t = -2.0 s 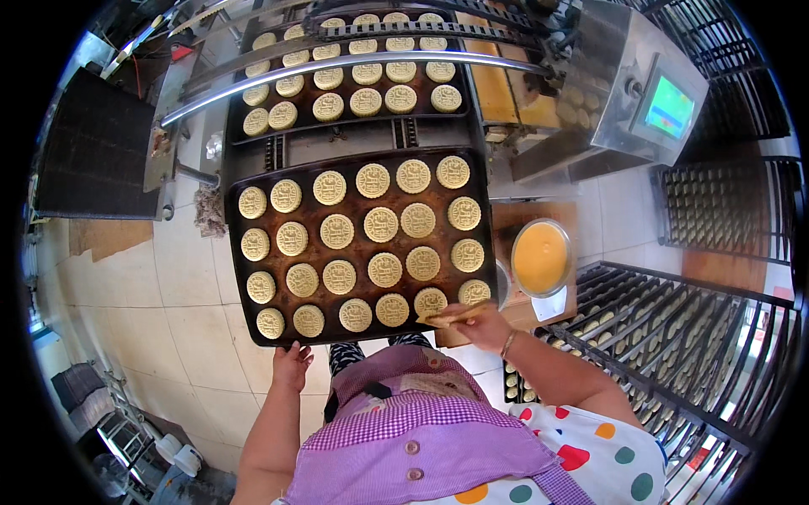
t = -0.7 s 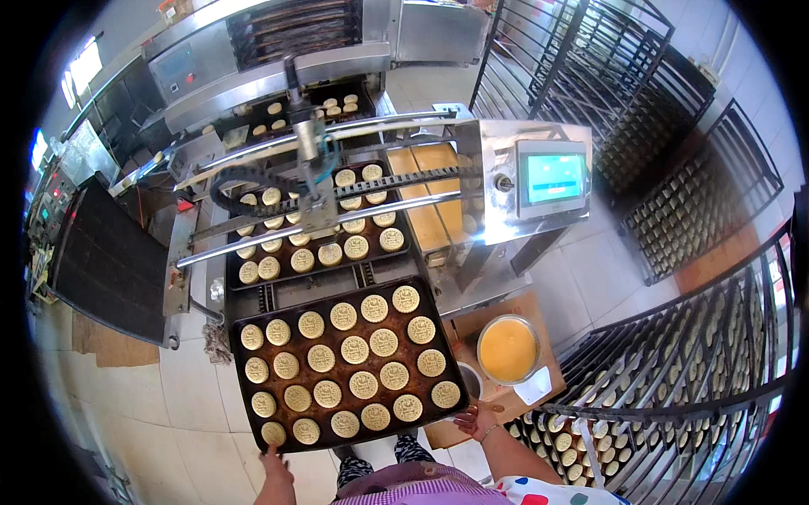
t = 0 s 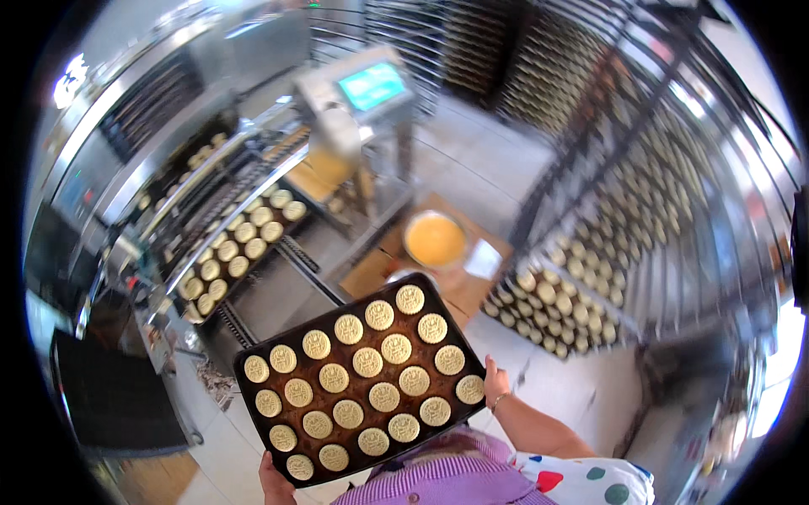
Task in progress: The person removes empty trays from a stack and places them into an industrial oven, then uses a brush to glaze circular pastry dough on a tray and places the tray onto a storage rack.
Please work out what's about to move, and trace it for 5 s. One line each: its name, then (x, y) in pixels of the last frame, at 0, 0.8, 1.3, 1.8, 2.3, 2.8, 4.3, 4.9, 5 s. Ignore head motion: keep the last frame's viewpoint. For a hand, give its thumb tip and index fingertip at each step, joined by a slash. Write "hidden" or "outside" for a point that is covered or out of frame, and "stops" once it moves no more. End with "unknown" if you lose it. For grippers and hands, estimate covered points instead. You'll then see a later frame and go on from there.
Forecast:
dark baking tray of round pastries: (360, 383) (566, 358) (590, 277) stops
left hand: (268, 452)/(279, 442) (497, 348)/(498, 338) (527, 306)/(516, 293) (475, 388)/(476, 387) (414, 453)/(406, 449) (419, 465)/(413, 460) (461, 503)/(456, 497) (478, 503)/(473, 496) (479, 502)/(473, 496)
right hand: (490, 357)/(483, 374) (618, 413)/(602, 422) (610, 352)/(598, 351) (557, 376)/(550, 377) (514, 442)/(514, 440) (513, 475)/(514, 472) outside stops

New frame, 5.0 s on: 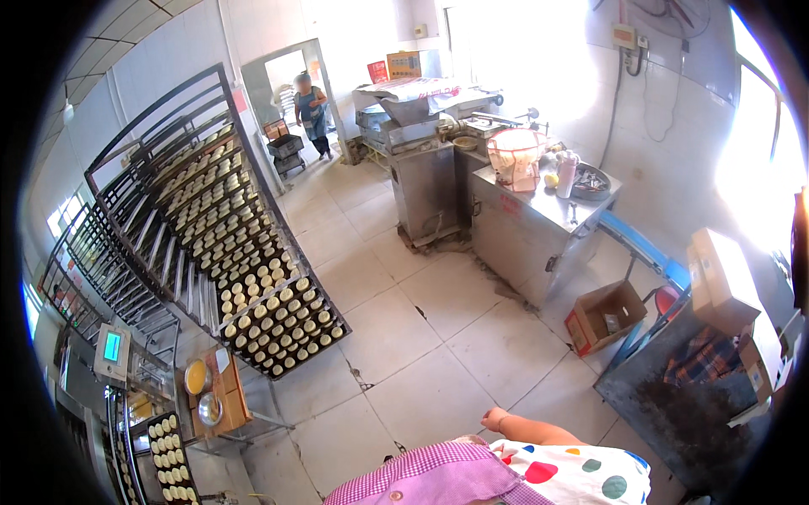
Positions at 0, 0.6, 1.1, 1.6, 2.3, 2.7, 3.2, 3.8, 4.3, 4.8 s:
dark baking tray of round pastries: (168, 463) (168, 463) (168, 463) (168, 463) (168, 463) (168, 463) (168, 463) (168, 463) (168, 463) (201, 472)
wooden-handled pastry brush: (212, 406) (212, 406) (212, 406) (212, 406) (212, 406) (212, 406) (217, 400) (210, 402) (218, 400) (185, 404)
round embossed pastry: hidden outside outside outside outside outside (200, 498) outside outside outside
left hand: (375, 463)/(373, 464) (359, 489)/(357, 489) outside outside (264, 491)/(262, 490) (227, 472)/(232, 477) (227, 503)/outside (229, 504)/outside (223, 491)/(213, 496) (231, 480)/(235, 484)
right hand: (481, 422)/(483, 420) (493, 424)/(496, 424) (471, 418)/(473, 417) (395, 418)/(397, 415) (324, 410)/(329, 407) (257, 379)/(257, 376) (240, 373)/(237, 366) (238, 377)/(236, 370) (240, 377)/(240, 368) (211, 392)/(211, 391)

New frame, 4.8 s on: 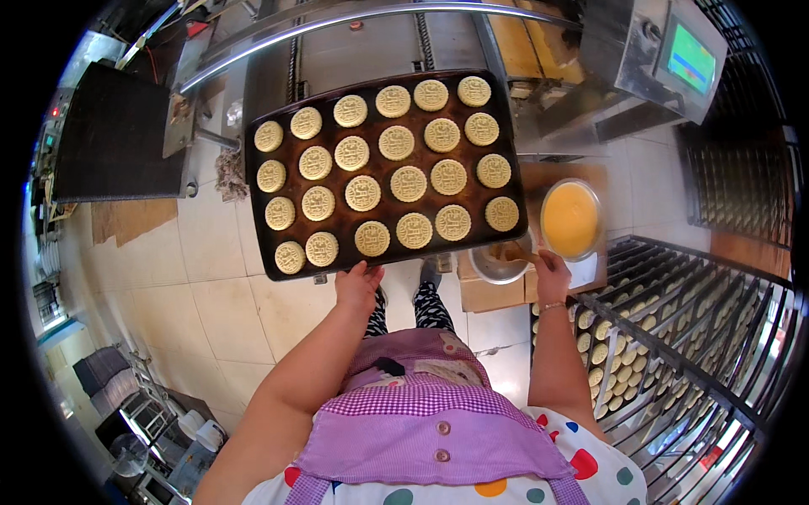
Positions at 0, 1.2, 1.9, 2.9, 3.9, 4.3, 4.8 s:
dark baking tray of round pastries: (382, 170) (386, 182) (380, 189) stops
wooden-handled pastry brush: (523, 255) (599, 212) (417, 113) (342, 94) (370, 136) (488, 121) (620, 194)
left hand: (363, 264)/(357, 263) (347, 279)/(352, 278) (346, 299)/(347, 301) (295, 320)/(295, 319) (305, 315)/(304, 313) (325, 322)/(323, 320) (361, 315)/(358, 309)
right hand: (537, 258)/(540, 254) (583, 229)/(585, 228) (448, 154)/(463, 135) (389, 113)/(398, 106) (391, 170)/(404, 151) (487, 155)/(499, 161) (584, 215)/(595, 205)

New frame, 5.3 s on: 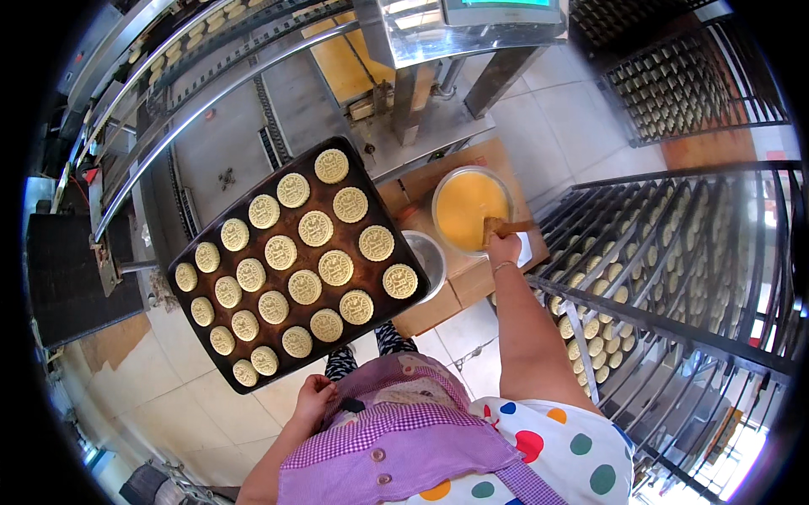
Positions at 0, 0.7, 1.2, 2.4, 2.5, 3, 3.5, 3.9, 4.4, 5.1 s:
wooden-handled pastry brush: (506, 229) (500, 258) (327, 280) (277, 362) (337, 328) (382, 303) (401, 293) (279, 358) (220, 356) (211, 262)
left hand: (333, 386)/(329, 382) (320, 401)/(315, 396) (295, 419)/(291, 414) (279, 421)/(275, 415) (280, 422)/(276, 417) (284, 418)/(279, 412) (296, 416)/(290, 410) (288, 422)/(282, 418) (283, 435)/(280, 433) (285, 425)/(280, 422)
right hand: (492, 230)/(498, 229) (482, 267)/(496, 241) (313, 292)/(321, 270) (275, 367)/(272, 342) (321, 335)/(332, 312) (367, 308)/(376, 285) (389, 303)/(394, 277) (272, 365)/(268, 346) (223, 361)/(217, 346) (211, 271)/(221, 261)

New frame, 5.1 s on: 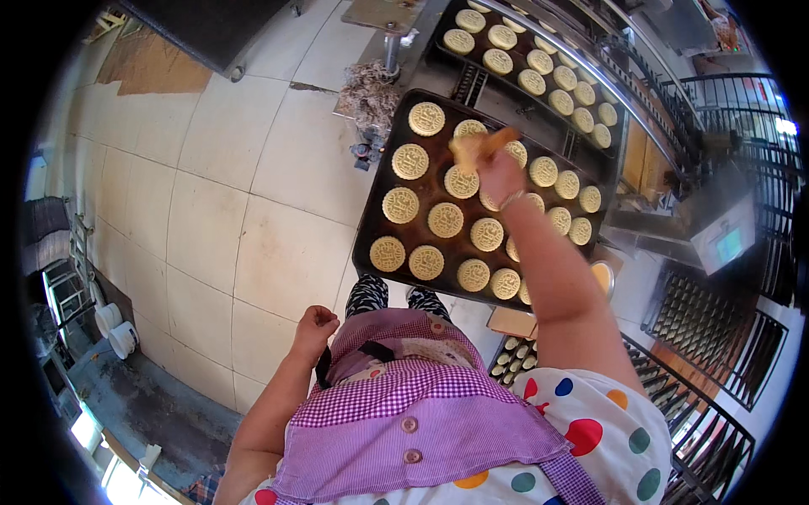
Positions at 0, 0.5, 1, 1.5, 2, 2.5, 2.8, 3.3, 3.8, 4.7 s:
dark baking tray of round pastries: (487, 206) (487, 206) (487, 206) (487, 206) (487, 206) (487, 206) (487, 206) (493, 213) (486, 209) (481, 325)
wooden-handled pastry brush: (480, 148) (545, 211) (554, 284) (599, 252) (485, 287) (574, 308) (498, 278) (541, 308) (541, 295) (542, 271)
left hand: (338, 322)/(330, 314) (370, 321)/(362, 312) (410, 325)/(403, 313) (403, 326)/(397, 313) (360, 317)/(357, 302) (348, 312)/(343, 299) (328, 259)/(317, 250) (329, 203)/(327, 204) (337, 198)/(341, 203) (403, 282)/(418, 271)
right hand: (477, 155)/(483, 156) (542, 218)/(543, 213) (556, 291)/(555, 281) (594, 253)/(596, 245) (483, 290)/(485, 277) (570, 304)/(575, 305) (497, 287)/(509, 274) (560, 316)/(557, 312) (555, 302)/(538, 297) (492, 416)/(475, 403)

